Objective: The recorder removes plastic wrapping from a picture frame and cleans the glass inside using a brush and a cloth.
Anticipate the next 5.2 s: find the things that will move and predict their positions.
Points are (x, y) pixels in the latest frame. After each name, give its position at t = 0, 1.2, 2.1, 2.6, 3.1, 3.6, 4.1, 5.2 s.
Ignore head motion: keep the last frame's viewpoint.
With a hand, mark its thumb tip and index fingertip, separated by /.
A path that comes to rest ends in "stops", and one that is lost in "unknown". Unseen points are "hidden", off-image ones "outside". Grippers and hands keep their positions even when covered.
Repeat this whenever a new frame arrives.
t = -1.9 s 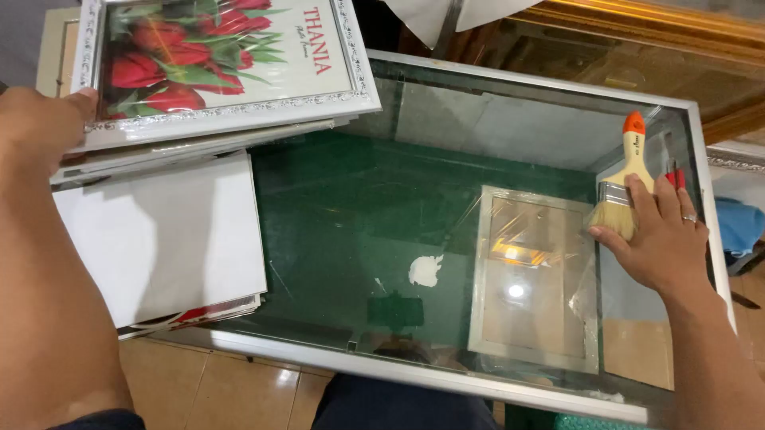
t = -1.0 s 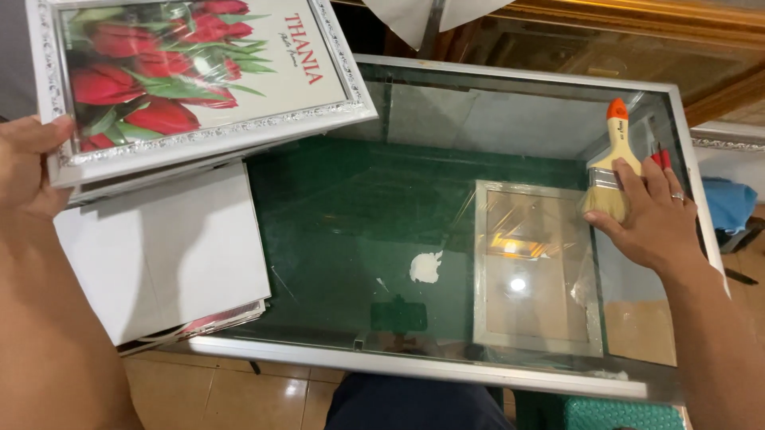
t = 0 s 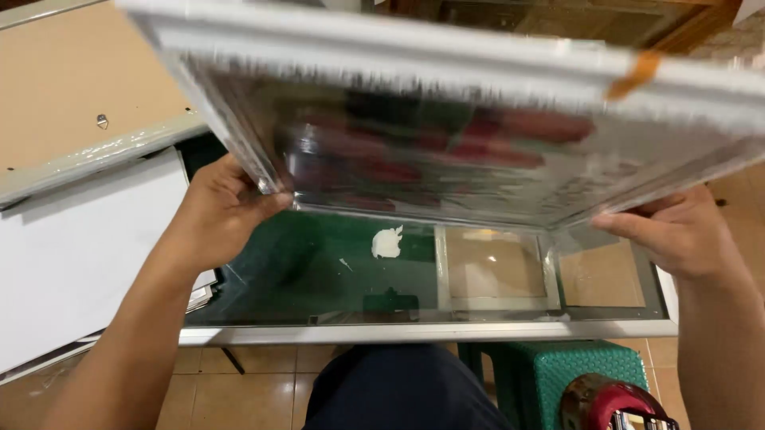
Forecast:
white picture frame with tulip print and brown backing: (436, 137) (427, 236) (428, 229) stops
red utility knife: (595, 120) (595, 120) (609, 150) (640, 154) (518, 163) (364, 183) (351, 274) (443, 163)
left hand: (286, 200)/(283, 176) (283, 222)/(304, 180) (346, 338)/(295, 255) (344, 343)/(304, 255) (349, 330)/(301, 249) (349, 339)/(295, 249) (347, 337)/(289, 241) (347, 338)/(298, 248)
right hand: (611, 223)/(605, 197) (558, 226)/(516, 202) (612, 175)/(621, 156) (671, 173)/(655, 161) (542, 192)/(541, 163) (375, 196)/(369, 175) (367, 291)/(357, 259) (476, 172)/(454, 165)

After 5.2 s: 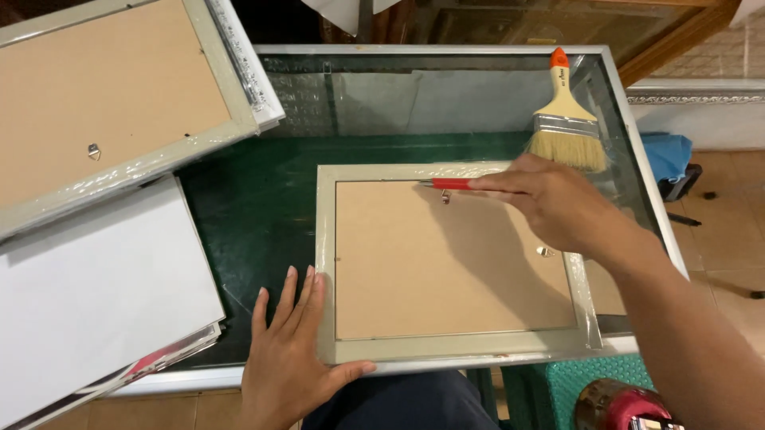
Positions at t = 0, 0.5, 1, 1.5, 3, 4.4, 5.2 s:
red utility knife: (466, 184) (606, 192) (614, 293) (588, 306) (470, 320) (373, 206) (397, 190)
right hand: (501, 192)/(476, 184) (636, 201)/(600, 185) (625, 318)/(622, 276) (610, 330)/(593, 292) (505, 327)/(470, 317) (388, 214)/(381, 191) (431, 207)/(408, 187)

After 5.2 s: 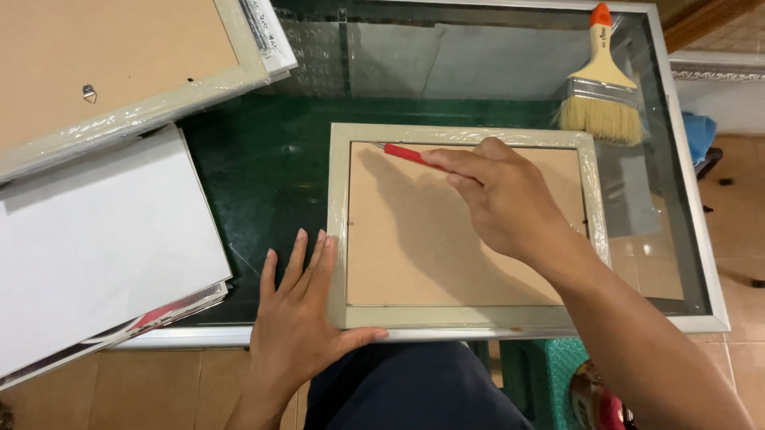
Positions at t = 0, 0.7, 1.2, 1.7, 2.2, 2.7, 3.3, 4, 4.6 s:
red utility knife: (418, 158) (622, 162) (626, 229) (661, 345) (389, 165) (390, 335) (414, 147) (633, 235) (642, 301)
right hand: (453, 179)/(430, 156) (655, 176)/(626, 157) (637, 248)/(641, 217) (667, 364)/(661, 322) (402, 170)/(396, 151) (412, 355)/(395, 309) (455, 154)/(424, 143) (648, 255)/(643, 223) (648, 328)/(649, 288)

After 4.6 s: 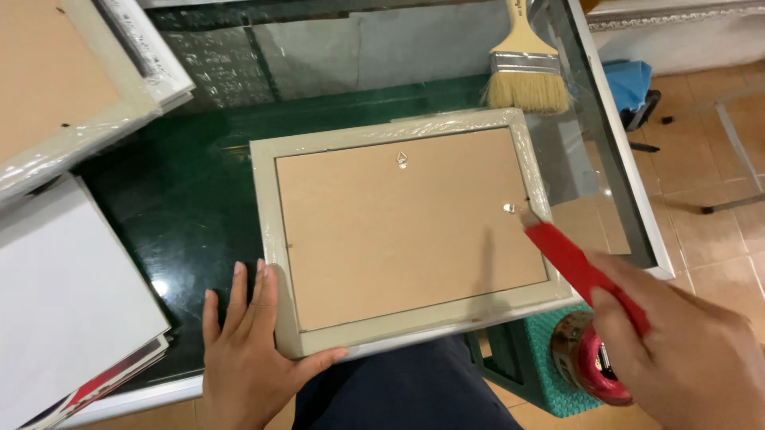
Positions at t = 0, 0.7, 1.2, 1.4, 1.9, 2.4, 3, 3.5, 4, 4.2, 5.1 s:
red utility knife: (582, 271) (305, 190) (328, 360) (330, 190) (336, 151) (552, 124) (351, 299) (489, 272) (602, 250) (601, 155) (580, 252)
right hand: (590, 297)/(588, 256) (315, 200)/(310, 182) (348, 383)/(338, 341) (370, 213)/(340, 183) (370, 149)/(347, 136) (596, 125)/(574, 115) (380, 292)/(355, 278) (528, 260)/(502, 251) (643, 243)/(614, 239) (616, 189)/(600, 171) (599, 269)/(598, 242)

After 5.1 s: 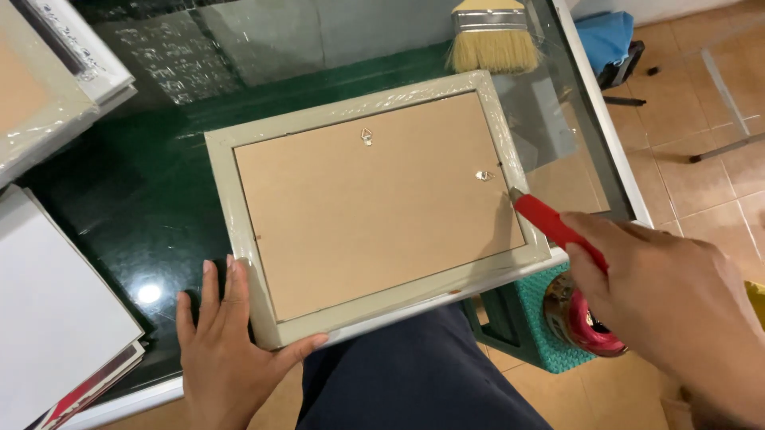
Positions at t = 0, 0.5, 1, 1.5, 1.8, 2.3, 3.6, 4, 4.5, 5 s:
white picture frame with tulip print and brown backing: (378, 202) (378, 202) (378, 202) (378, 202) (378, 202) (378, 202) (380, 212) (379, 209) (382, 217) (382, 216)
red utility knife: (559, 231) (585, 287) (304, 191) (271, 239) (304, 351) (282, 169) (561, 141) stops
left hand: (324, 338)/(237, 270) (327, 348)/(238, 277) (333, 353)/(232, 277) (328, 350)/(234, 272) (326, 346)/(232, 272) (328, 355)/(237, 275) (271, 271)/(222, 234) (249, 260)/(215, 228) (260, 256)/(225, 234) (254, 255)/(217, 230)
right hand: (580, 247)/(578, 218) (605, 316)/(594, 276) (335, 195)/(321, 168) (294, 243)/(284, 218) (339, 362)/(322, 325) (337, 191)/(306, 173) (560, 179)/(567, 157) (498, 178)/(505, 149) stops

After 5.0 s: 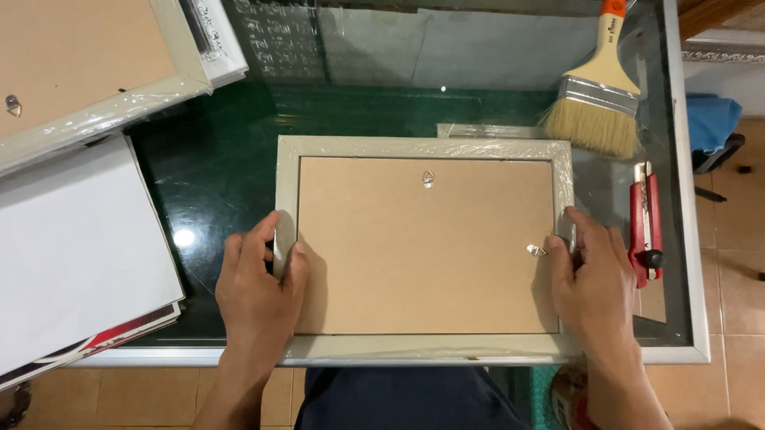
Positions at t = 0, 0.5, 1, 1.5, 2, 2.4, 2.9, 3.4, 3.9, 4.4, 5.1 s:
left hand: (297, 247)/(271, 215) (357, 157)/(351, 129) (356, 155)/(350, 132) (347, 317)/(338, 301) (353, 365)/(335, 332) (343, 355)/(325, 319) (300, 241)/(289, 226) (299, 243)/(289, 223) (363, 154)/(358, 134) (360, 151)/(355, 131) (343, 296)/(288, 205)
right hand: (557, 239)/(577, 210) (512, 164)/(511, 135) (504, 161)/(508, 142) (511, 327)/(521, 302) (494, 358)/(516, 330) (508, 351)/(529, 316) (558, 238)/(579, 231) (563, 239)/(588, 225) (498, 165)/(496, 140) (502, 154)/(499, 139) (538, 238)/(546, 235)

